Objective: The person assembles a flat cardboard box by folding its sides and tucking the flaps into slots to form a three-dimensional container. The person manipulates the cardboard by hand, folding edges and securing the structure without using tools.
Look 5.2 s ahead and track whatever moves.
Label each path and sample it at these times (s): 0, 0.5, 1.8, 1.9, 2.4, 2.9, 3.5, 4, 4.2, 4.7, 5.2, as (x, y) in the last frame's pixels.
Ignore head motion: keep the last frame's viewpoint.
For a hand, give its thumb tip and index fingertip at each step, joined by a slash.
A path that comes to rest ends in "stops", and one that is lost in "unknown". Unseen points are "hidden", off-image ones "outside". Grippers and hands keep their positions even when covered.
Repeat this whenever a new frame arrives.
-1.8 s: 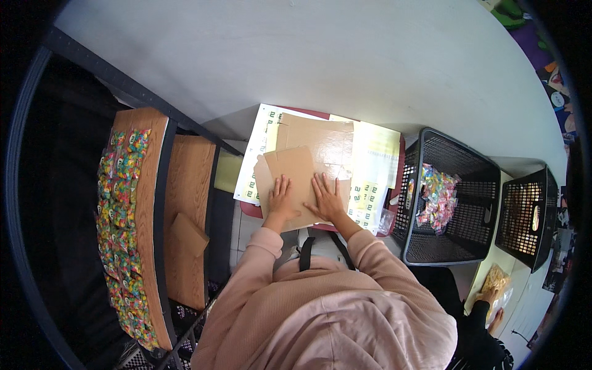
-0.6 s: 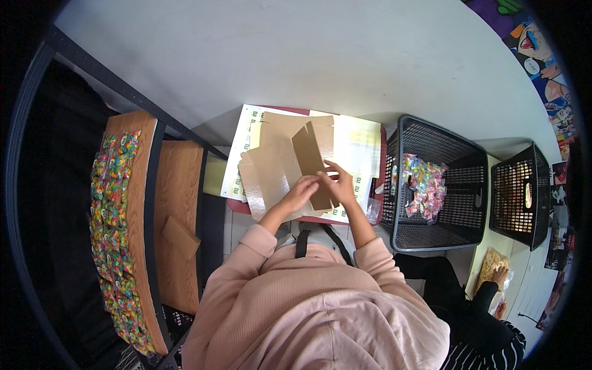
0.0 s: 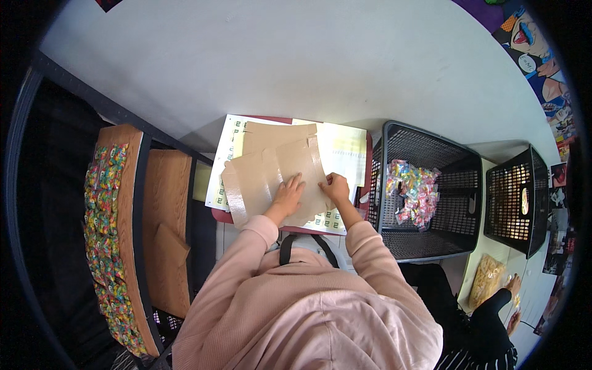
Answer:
brown cardboard box blank: (278, 182) (277, 186) (277, 185) (277, 184) (275, 185) (273, 187) (274, 187) (273, 187) (274, 181) (275, 167) (250, 197)
left hand: (299, 205)/(304, 182) (299, 206)/(312, 180) (299, 204)/(308, 169) (299, 204)/(308, 169) (298, 205)/(306, 168) (297, 204)/(312, 167) (298, 206)/(312, 168) (309, 191)/(312, 166) (313, 181)/(315, 161) (311, 155)/(305, 150) (241, 164)/(226, 160)
right hand: (320, 185)/(328, 181) (320, 182)/(327, 180) (315, 172)/(320, 162) (315, 172)/(318, 159) (307, 176)/(308, 157) (313, 173)/(305, 160) (318, 190)/(323, 187) (315, 190)/(320, 188) (315, 186)/(319, 184) (316, 159)/(321, 156) (307, 169)/(319, 166)

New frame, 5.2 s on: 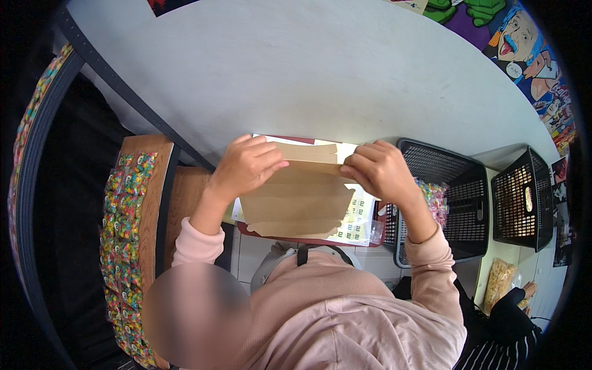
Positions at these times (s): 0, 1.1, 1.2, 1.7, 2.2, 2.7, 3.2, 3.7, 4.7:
brown cardboard box blank: (296, 196) (289, 202) (293, 213) (289, 229) (298, 195) (288, 168) (297, 198) (296, 199) (300, 209)
left hand: (288, 166)/(275, 163) (280, 175)/(269, 165) (309, 180)/(296, 171) (283, 201)/(255, 200) (233, 158)/(211, 165) (172, 155)/(206, 129) (243, 178)/(246, 158) (229, 129)/(249, 115) (250, 141)/(252, 146)
right hand: (346, 172)/(355, 168) (342, 178)/(346, 172) (328, 182)/(335, 177) (345, 209)/(357, 202) (376, 169)/(368, 141) (352, 157)/(349, 150) (352, 135)/(362, 113) (335, 114)/(333, 115) (347, 119)/(325, 113)

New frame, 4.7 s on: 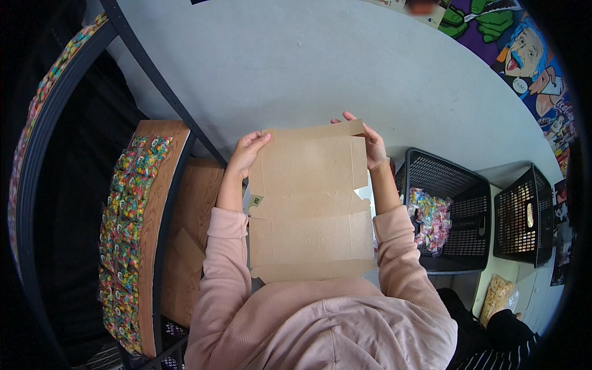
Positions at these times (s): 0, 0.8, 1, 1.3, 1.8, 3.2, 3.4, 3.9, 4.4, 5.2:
brown cardboard box blank: (311, 203) (310, 204) (307, 204) (306, 205) (305, 204) (304, 184) (302, 183) (302, 176) stops
left hand: (269, 134)/(270, 139) (269, 135)/(271, 138) (266, 135)/(268, 137) (269, 137)/(268, 138) (265, 133)/(264, 140) (268, 154)/(268, 143) (269, 155)/(269, 141) (254, 155)/(251, 139) (257, 153)/(256, 136) (255, 150)/(254, 136)
right hand: (363, 121)/(343, 114) (344, 128)/(346, 120) (346, 131)/(345, 123) (345, 136)/(345, 128) (343, 137)/(340, 134) (345, 151)/(359, 129) (330, 147)/(363, 123) (361, 135)/(350, 125) (355, 134)/(348, 140) (354, 142)/(346, 141)

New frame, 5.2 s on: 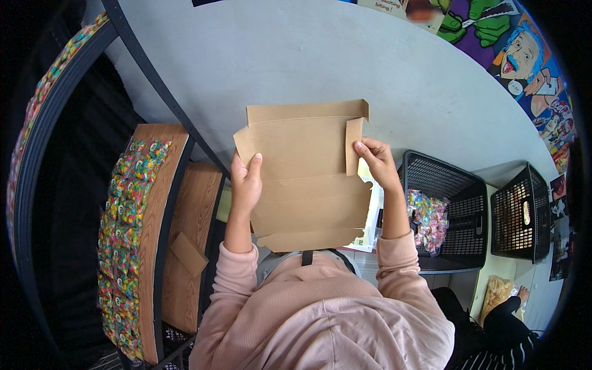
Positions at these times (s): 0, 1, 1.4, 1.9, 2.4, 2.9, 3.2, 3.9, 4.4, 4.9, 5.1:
left hand: (257, 154)/(256, 140) (251, 150)/(249, 134) (268, 150)/(243, 133) (236, 142)/(252, 138) (238, 131)/(247, 147) (266, 166)/(270, 166) (266, 170)/(263, 168) (257, 162)/(251, 172) (247, 130)/(258, 133) (264, 182)/(267, 168) (258, 187)/(259, 171)
right hand: (355, 145)/(347, 144) (346, 155)/(343, 138) (334, 167)/(332, 157) (337, 171)/(334, 158) (342, 169)/(339, 157) (355, 158)/(351, 144) (356, 146)/(353, 131) (349, 159)/(346, 149) (340, 164)/(336, 156) (363, 141)/(355, 134) (381, 149)/(357, 145)

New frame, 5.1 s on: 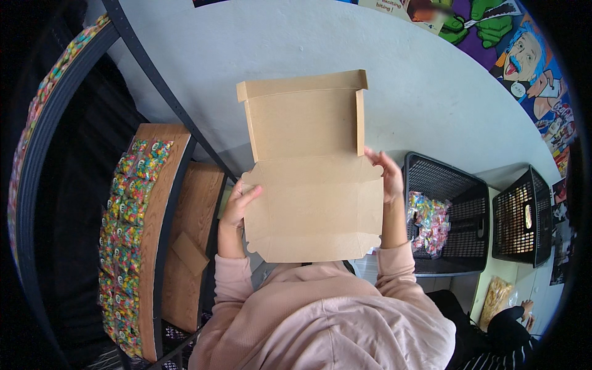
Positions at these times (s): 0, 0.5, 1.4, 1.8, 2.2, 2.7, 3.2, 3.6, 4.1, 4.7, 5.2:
brown cardboard box blank: (310, 170) (308, 183) (306, 188) (309, 190) (305, 184) (305, 184) (300, 190) (302, 191) (300, 186) stops
left hand: (258, 187)/(260, 171) (259, 198)/(259, 180) (259, 203)/(258, 186) (259, 203)/(260, 185) unknown
right hand: (382, 151)/(358, 146) (369, 177)/(349, 163) (340, 175)/(338, 181) (366, 190)/(354, 184) (346, 184)/(349, 186) (350, 171)/(347, 183) (343, 175)/(343, 186) (346, 174)/(347, 186) (345, 171)/(345, 183) stops

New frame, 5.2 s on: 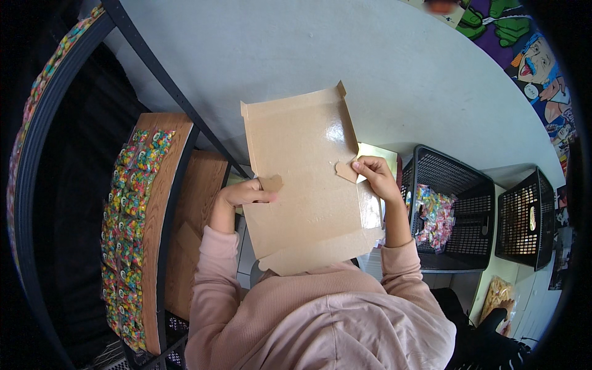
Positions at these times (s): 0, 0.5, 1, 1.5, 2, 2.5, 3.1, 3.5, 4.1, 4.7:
brown cardboard box blank: (307, 179) (306, 162) (301, 145) (285, 141) (303, 154) (294, 150) (288, 150) (293, 150) (308, 144) (308, 144)
left hand: (274, 194)/(279, 193) (271, 198)/(273, 184) (268, 180)/(268, 170) (274, 171)/(251, 158) (277, 189)/(283, 184) (295, 200)/(302, 187) (288, 198)/(297, 187) (275, 194)/(285, 180) (288, 195)/(294, 191) (292, 210)/(294, 208)
right hand: (353, 163)/(353, 175) (370, 151)/(355, 148) (350, 173)/(349, 157) (329, 186)/(336, 154) (360, 179)/(356, 153) (361, 169)/(355, 148) (326, 169)/(341, 144) (355, 182)/(341, 172) (345, 176)/(346, 180) (347, 174)/(348, 179)

